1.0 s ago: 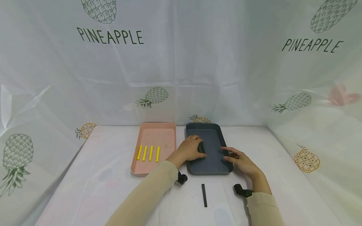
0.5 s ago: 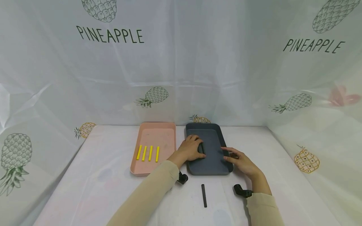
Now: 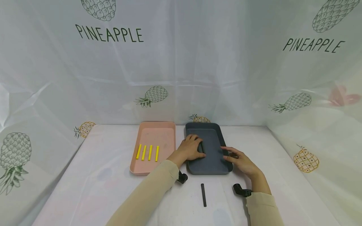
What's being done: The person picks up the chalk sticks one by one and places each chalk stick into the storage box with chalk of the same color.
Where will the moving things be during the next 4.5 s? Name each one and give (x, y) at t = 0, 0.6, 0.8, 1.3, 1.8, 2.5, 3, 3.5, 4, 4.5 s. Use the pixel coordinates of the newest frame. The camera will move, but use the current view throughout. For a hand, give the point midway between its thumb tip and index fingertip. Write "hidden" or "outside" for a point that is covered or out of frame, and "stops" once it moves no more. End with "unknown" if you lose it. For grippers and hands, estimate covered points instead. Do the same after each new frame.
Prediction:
left hand: (206, 149) (206, 149) (206, 149) (205, 149) (205, 152) (207, 162) (206, 173) (206, 184) (207, 192) (207, 198)

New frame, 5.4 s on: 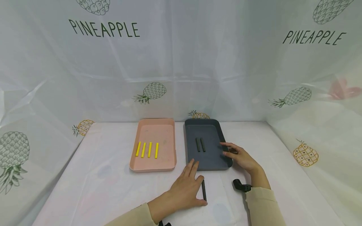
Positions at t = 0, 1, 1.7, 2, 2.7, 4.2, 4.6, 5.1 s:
dark green chalk stick: (204, 190) (207, 186) (212, 177) (213, 172) (212, 156) (207, 146) stops
left hand: (206, 194) (209, 189) (214, 180) (215, 174) (215, 159) (211, 147) stops

